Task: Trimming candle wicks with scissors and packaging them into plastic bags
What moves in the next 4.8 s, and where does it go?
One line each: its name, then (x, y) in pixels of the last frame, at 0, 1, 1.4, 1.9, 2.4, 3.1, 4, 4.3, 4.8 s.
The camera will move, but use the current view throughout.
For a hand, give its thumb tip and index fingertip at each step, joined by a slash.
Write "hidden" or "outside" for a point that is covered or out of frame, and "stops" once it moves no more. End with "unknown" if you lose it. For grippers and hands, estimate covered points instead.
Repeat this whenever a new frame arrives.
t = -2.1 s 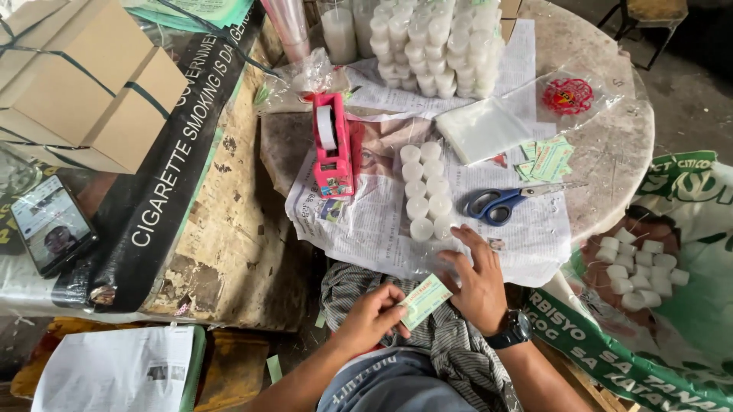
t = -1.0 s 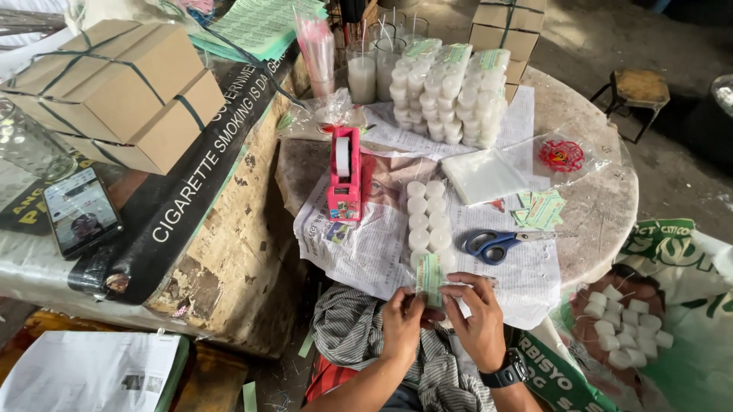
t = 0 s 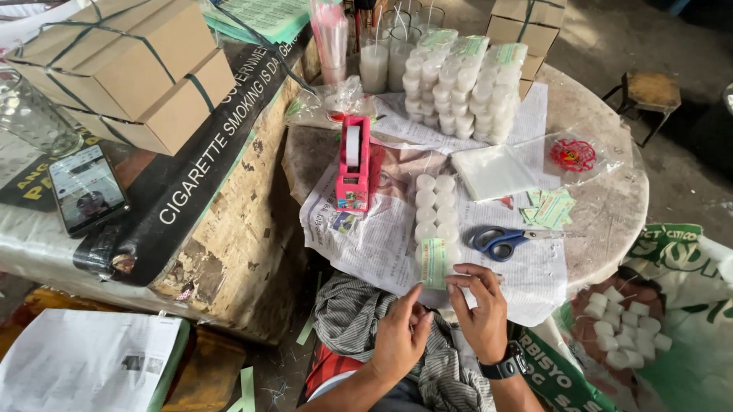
green paper label: (433, 262) (438, 245) (437, 241) (434, 236) (436, 224) (437, 230) (435, 228) (437, 226) (438, 235)
left hand: (430, 313)/(420, 286) (440, 280)/(434, 255) (439, 277)/(433, 288) (428, 280)/(427, 285) (428, 285)/(427, 293) (443, 267)/(439, 239) (420, 229)/(424, 212) (411, 276)/(422, 258) (431, 296)/(432, 262)
right hand: (455, 286)/(448, 280) (452, 286)/(447, 279) (452, 286)/(446, 277) (452, 284)/(446, 274) (453, 285)/(447, 279) (454, 294)/(450, 289) (454, 300)/(468, 269) (417, 299)/(444, 256) (451, 283)/(446, 267)

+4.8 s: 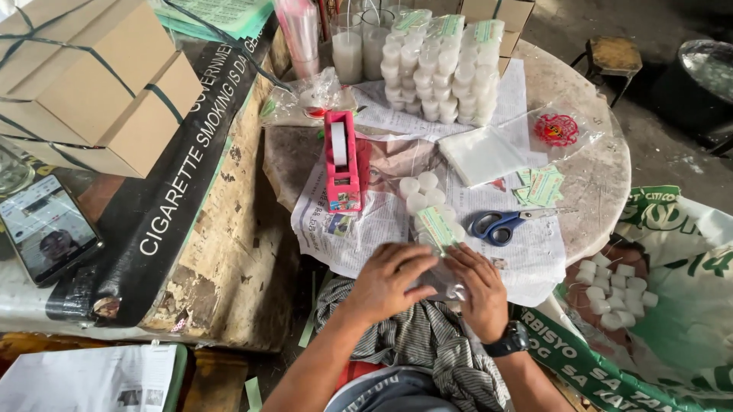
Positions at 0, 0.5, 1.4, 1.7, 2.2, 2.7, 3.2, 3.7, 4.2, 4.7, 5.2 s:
green paper label: (436, 229) (474, 249) hidden hidden hidden hidden hidden hidden hidden hidden hidden
clear plastic bag of ten white candles: (432, 221) (463, 251) (428, 235) (433, 236) (423, 233) (426, 232) (425, 231) (421, 228) (422, 226) (420, 225) (424, 219)
left hand: (437, 292)/(435, 258) (453, 274)/(460, 241) (407, 216)/(419, 203) (398, 237)/(406, 215) (378, 248)/(368, 240) (377, 245)/(372, 251) (374, 248)/(382, 247) (376, 241)/(379, 241) (366, 245)/(372, 239) (372, 239)/(379, 238) (390, 238)/(391, 240)
right hand: (455, 275)/(448, 260) (522, 274)/(497, 271) (518, 236)/(508, 225) (526, 234)/(517, 218) (467, 270)/(477, 257) (483, 260)/(481, 258) (481, 256)/(478, 249) (472, 231)/(474, 221) (486, 232)/(488, 222) (467, 250)/(459, 246) (431, 258)/(418, 243)

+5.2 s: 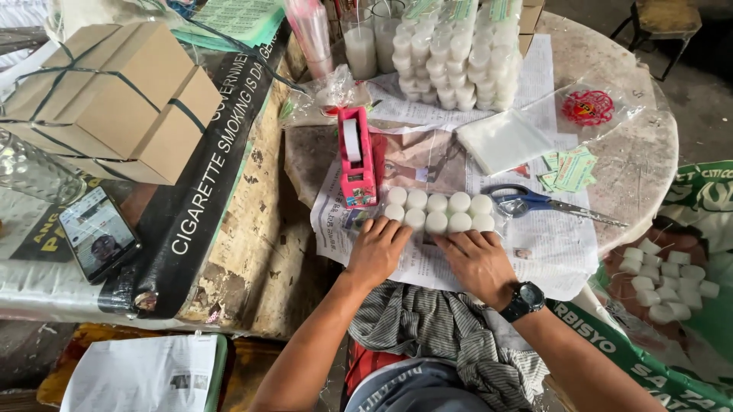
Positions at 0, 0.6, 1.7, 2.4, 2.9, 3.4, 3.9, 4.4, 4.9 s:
clear plastic bag of ten white candles: (439, 213) (440, 210) (435, 224) (436, 225) (436, 231) stops
left hand: (404, 233)/(406, 235) (390, 231)/(388, 231) (401, 251)/(398, 252) (398, 249)/(395, 254) (397, 252)/(392, 256) (395, 254)/(389, 257) (393, 252)/(388, 254) (392, 249)/(386, 251) (391, 246)/(382, 250)
right hand: (448, 252)/(434, 237) (481, 253)/(475, 240) (479, 259)/(475, 248) (489, 251)/(485, 248) (494, 258)/(490, 254) (496, 261)/(489, 260) (497, 255)/(489, 257) (494, 253)/(487, 245) (485, 259)/(484, 248)

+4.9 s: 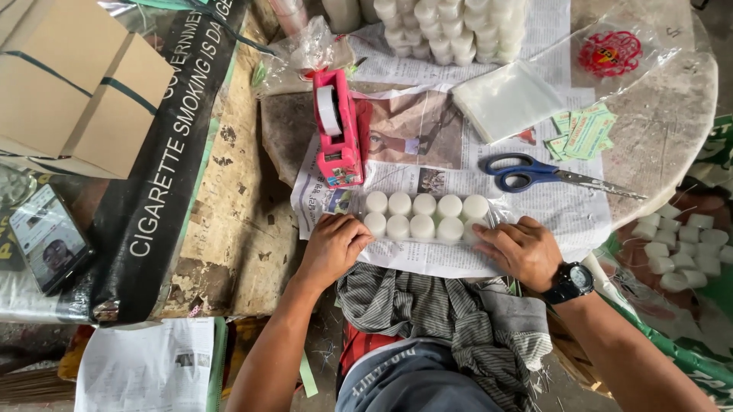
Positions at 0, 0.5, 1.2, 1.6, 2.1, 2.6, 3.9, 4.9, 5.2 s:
clear plastic bag of ten white candles: (425, 216) (426, 215) (427, 215) (427, 213) (428, 213) (427, 210) (428, 210) (445, 213) (445, 213)
left hand: (373, 236)/(363, 240) (379, 242)/(370, 240) (378, 234)/(374, 239) (376, 234)/(365, 236) (369, 228)/(354, 229) (333, 142)/(318, 154) (331, 170)/(329, 173) (485, 234)/(484, 233) (487, 235)/(479, 230)
right hand: (478, 246)/(478, 233) (479, 240)/(482, 235) (480, 235)/(483, 233) (482, 232)/(487, 232) (486, 235)/(484, 233) (490, 235)/(486, 233) (488, 234)/(485, 232) (496, 234)/(497, 233) (495, 234)/(497, 233)

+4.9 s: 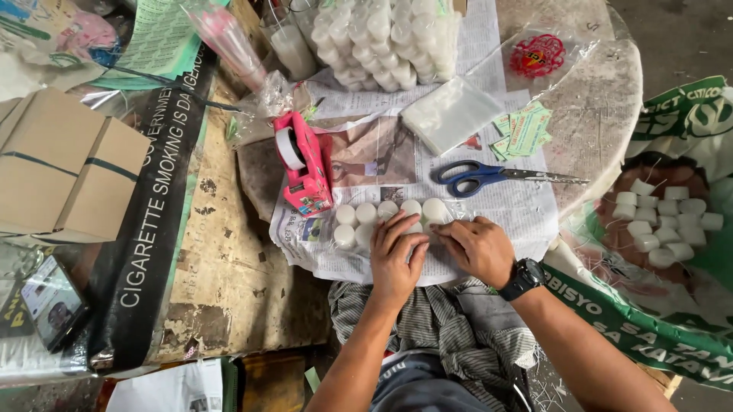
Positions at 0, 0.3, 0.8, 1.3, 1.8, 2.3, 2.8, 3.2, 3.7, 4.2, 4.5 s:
clear plastic bag of ten white candles: (391, 225) (391, 225) (387, 227) (387, 230) (385, 229) (379, 230) (373, 229) (372, 230) (370, 230) (368, 231) (375, 229)
left hand: (427, 239)/(427, 238) (429, 240)/(422, 236) (428, 234)/(420, 235) (425, 231)/(412, 227) (391, 249)/(382, 232) (331, 256)/(332, 257) (331, 257)/(328, 257) (328, 249)/(327, 246) (330, 244)/(329, 245) (325, 243)/(324, 244) (322, 242)/(322, 241)
right hand: (441, 237)/(442, 236) (440, 238)/(442, 237) (440, 240)/(439, 236) (442, 241)/(434, 213) (439, 241)/(425, 223) (438, 240)/(421, 222) (431, 239)/(416, 221) (428, 242)/(412, 222) (357, 251)/(346, 232) (342, 250)/(332, 236) (349, 246)/(340, 241)

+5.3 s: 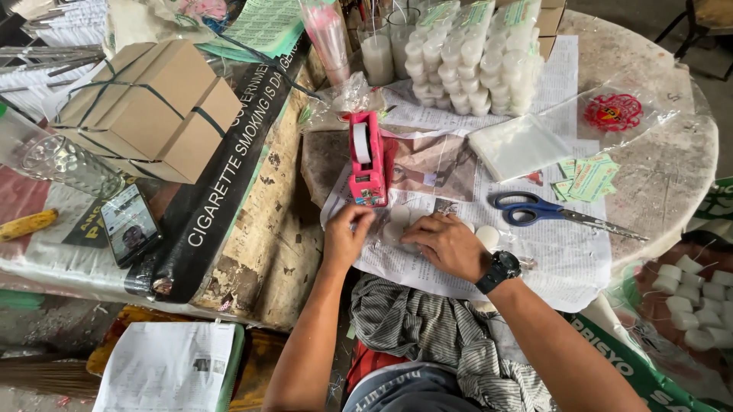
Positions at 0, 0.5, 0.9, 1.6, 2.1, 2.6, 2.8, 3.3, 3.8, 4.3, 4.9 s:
left hand: (373, 214)/(373, 210) (362, 163)/(360, 168) (351, 177)/(356, 182) (347, 196)/(346, 195) (399, 248)/(403, 249) (407, 248)/(403, 241) (405, 247)/(400, 238) (405, 234)/(395, 234) (406, 232)/(398, 226) (407, 254)/(398, 238) (377, 248)/(373, 236)
right hand: (416, 246)/(405, 242) (416, 248)/(404, 242) (417, 245)/(404, 237) (416, 247)/(406, 237) (415, 247)/(403, 224) (415, 246)/(403, 222) (414, 246)/(403, 224) (415, 246)/(403, 222) (421, 240)/(407, 206) (416, 242)/(407, 231) (497, 254)/(500, 235)

